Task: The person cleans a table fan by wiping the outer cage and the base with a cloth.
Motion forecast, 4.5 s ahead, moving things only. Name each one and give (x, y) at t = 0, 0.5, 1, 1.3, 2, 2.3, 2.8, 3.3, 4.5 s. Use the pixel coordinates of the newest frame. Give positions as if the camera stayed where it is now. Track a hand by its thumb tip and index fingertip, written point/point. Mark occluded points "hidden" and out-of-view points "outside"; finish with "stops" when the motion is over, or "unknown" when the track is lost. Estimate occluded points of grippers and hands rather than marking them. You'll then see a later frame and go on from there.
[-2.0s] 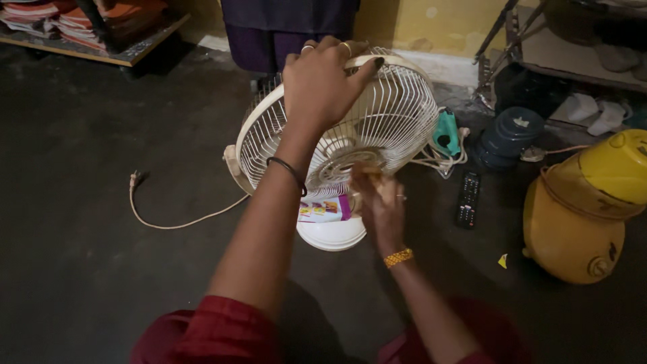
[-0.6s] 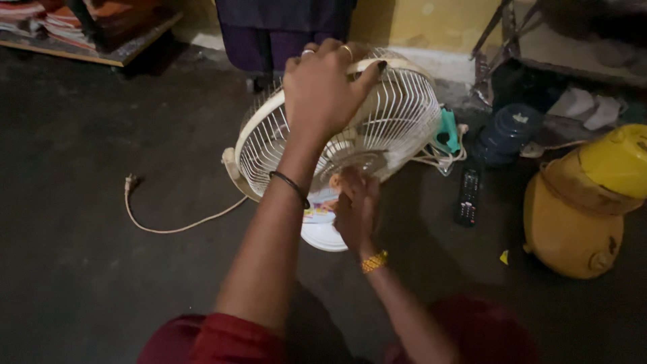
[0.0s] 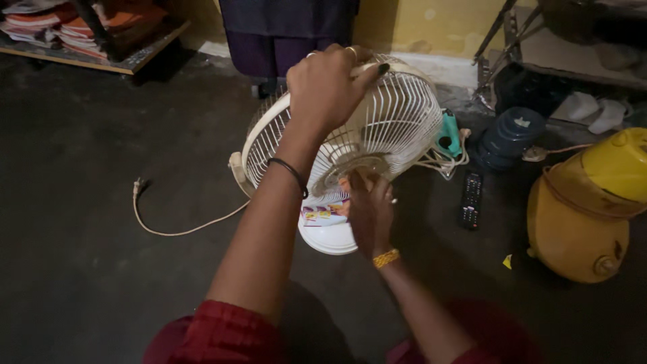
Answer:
orange cloth: (350, 188) (381, 180) (359, 182) (389, 169) (405, 167) (364, 135) (375, 118) (367, 143) (366, 115)
left hand: (380, 68)/(364, 57) (376, 70)/(366, 60) (378, 72)/(365, 59) (380, 75)/(363, 67) (375, 75)/(362, 67) (372, 73)/(363, 63) (366, 76)/(363, 65) (359, 71)/(360, 66) (357, 76)/(359, 69)
right hand: (354, 195)/(356, 172) (387, 172)/(373, 162) (351, 199)/(355, 164) (371, 186)/(356, 164) (442, 164)/(422, 142) (354, 154)/(371, 120) (373, 136)/(396, 95) (362, 164)/(367, 126) (368, 132)/(371, 93)

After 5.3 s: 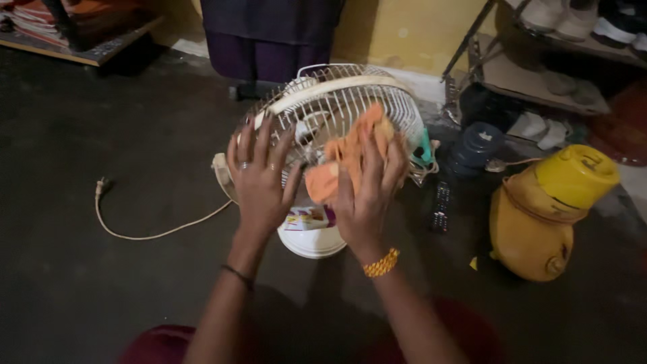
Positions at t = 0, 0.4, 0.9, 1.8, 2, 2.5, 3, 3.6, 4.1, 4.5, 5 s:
white table fan: (323, 152) (318, 140) (312, 141) (316, 139) (319, 137) (322, 135) (320, 135) (322, 136) (323, 137) (315, 136) (317, 138)
orange cloth: (352, 154) (314, 190) (295, 177) (292, 177) (280, 185) (269, 184) (280, 180) (286, 186) (296, 166) (312, 165) (309, 175)
left hand: (302, 162)/(293, 127) (275, 197)/(240, 165) (274, 199)/(231, 158) (275, 198)/(239, 165) (269, 196)/(239, 166) (265, 192)/(243, 166) (271, 199)/(238, 165) (270, 200)/(238, 166) (282, 206)/(254, 174) (280, 205)/(260, 177) (278, 205)/(258, 179)
right hand: (346, 169)/(366, 138) (313, 202)/(325, 174) (296, 191)/(298, 167) (302, 191)/(301, 162) (284, 193)/(280, 168) (273, 191)/(255, 167) (287, 196)/(269, 171) (292, 196)/(279, 174) (300, 184)/(293, 162) (315, 182)/(312, 158) (308, 189)/(297, 173)

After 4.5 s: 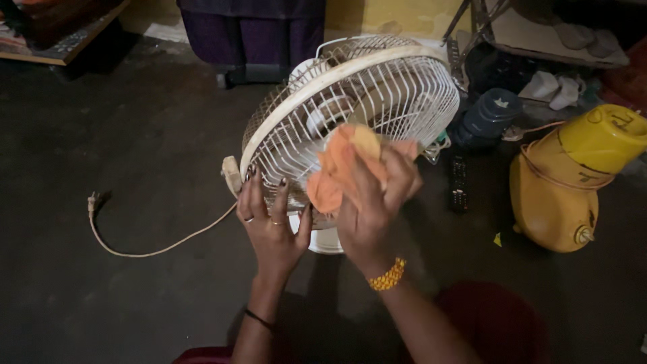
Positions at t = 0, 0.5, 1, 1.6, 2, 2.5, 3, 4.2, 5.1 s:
white table fan: (342, 126) (345, 129) (358, 154) (351, 157) (374, 174) (348, 118) (346, 124) (351, 119) (354, 137)
orange cloth: (350, 164) (347, 175) (400, 90) (397, 93) (387, 79) (403, 28) (383, 47) (355, 21) (331, 62)
left hand: (308, 208)/(286, 181) (306, 209)/(284, 184) (328, 221)/(310, 185) (368, 183)/(351, 110) (351, 134)/(338, 76) (326, 82)/(310, 61) (324, 88)/(309, 66) (341, 39)/(337, 69) (356, 58)/(328, 49)
right hand: (354, 182)/(351, 155) (345, 191)/(334, 174) (440, 82)/(427, 38) (419, 69)/(395, 34) (355, 66)/(343, 27) (385, 3)/outside (355, 52)/(346, 57) (350, 14)/(324, 1) (357, 79)/(344, 87)

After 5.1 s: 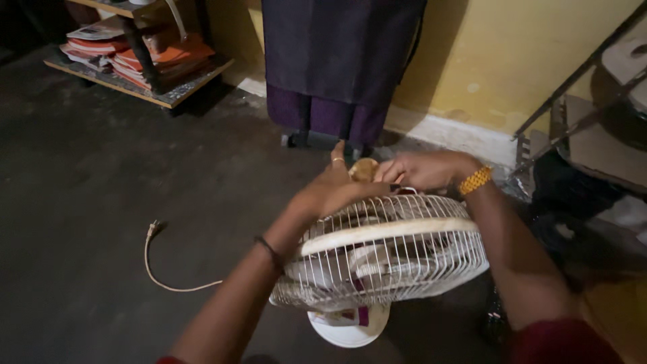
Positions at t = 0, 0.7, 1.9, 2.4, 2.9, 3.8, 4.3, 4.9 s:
white table fan: (372, 258) (371, 267) (362, 261) (364, 266) (377, 266) (366, 270) (364, 268) (356, 272)
orange cloth: (370, 172) (436, 175) (427, 169) (436, 180) (451, 185) (425, 189) (441, 199) (411, 202)
left hand: (387, 189)/(368, 161) (386, 197)/(333, 140) (368, 160)/(351, 137) (365, 157)/(357, 134) (366, 154)/(361, 142) (369, 161)/(367, 149) (370, 166)/(373, 151) (367, 165)/(370, 156)
right hand: (391, 194)/(378, 197) (429, 153)/(426, 159) (442, 166)/(443, 176) (435, 187)/(447, 190) (451, 193)/(468, 174) (420, 212)/(441, 193) (446, 210)/(455, 199) (413, 214)/(421, 207)

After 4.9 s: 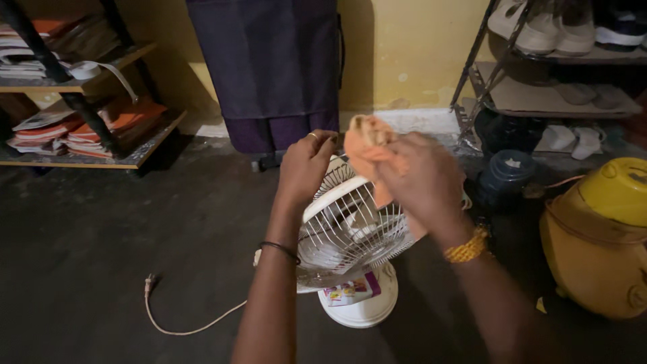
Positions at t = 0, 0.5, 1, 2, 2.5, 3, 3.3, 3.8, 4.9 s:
white table fan: (352, 233) (355, 228) (361, 226) (363, 234) (364, 224) (362, 221) (360, 220) (359, 216) (359, 214)
orange cloth: (374, 154) (346, 157) (409, 142) (374, 156) (423, 146) (421, 240) (413, 158) (432, 192) (420, 173)
left hand: (331, 139)/(333, 135) (342, 151)/(331, 137) (331, 138)/(335, 132) (333, 123)/(339, 116) (396, 175)/(376, 146) (385, 179)/(374, 149) (386, 182)/(375, 151) (398, 181)/(380, 154) (398, 211)/(370, 130)
right hand: (378, 162)/(383, 156) (343, 180)/(354, 168) (407, 146)/(415, 133) (373, 189)/(374, 168) (439, 160)/(445, 146) (404, 249)/(413, 235) (410, 190)/(426, 156) (418, 210)/(418, 196) (404, 184)/(409, 152)

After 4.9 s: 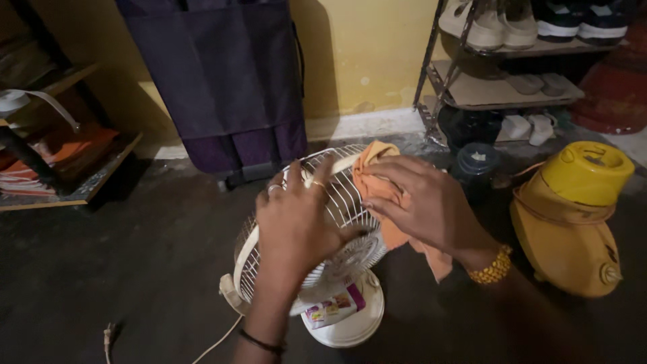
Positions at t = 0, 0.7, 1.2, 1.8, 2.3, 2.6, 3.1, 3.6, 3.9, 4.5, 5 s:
white table fan: (323, 241) (330, 238) (331, 246) (325, 246) (328, 230) (322, 229) (330, 231) (318, 266) stops
orange cloth: (382, 190) (371, 168) (378, 209) (375, 293) (364, 333) (367, 319) (372, 293) (373, 294) (360, 306) (368, 296) (373, 277)
left hand: (365, 232)/(326, 149) (340, 215)/(303, 168) (339, 214)/(301, 173) (336, 218)/(285, 160) (327, 327)/(302, 308) (326, 314)/(292, 308) (327, 315)/(299, 293) outside/(326, 345) outside/(322, 335) (352, 346)/(335, 309) (362, 355)/(337, 311)
right hand: (368, 203)/(369, 168) (361, 187)/(359, 171) (368, 232)/(367, 213) (365, 297)/(371, 287) (352, 297)/(350, 286) (351, 286)/(351, 281) (373, 263)/(373, 257) (372, 272)/(381, 269) (355, 322)/(362, 297) (363, 317)/(367, 295) (370, 287)/(372, 273)

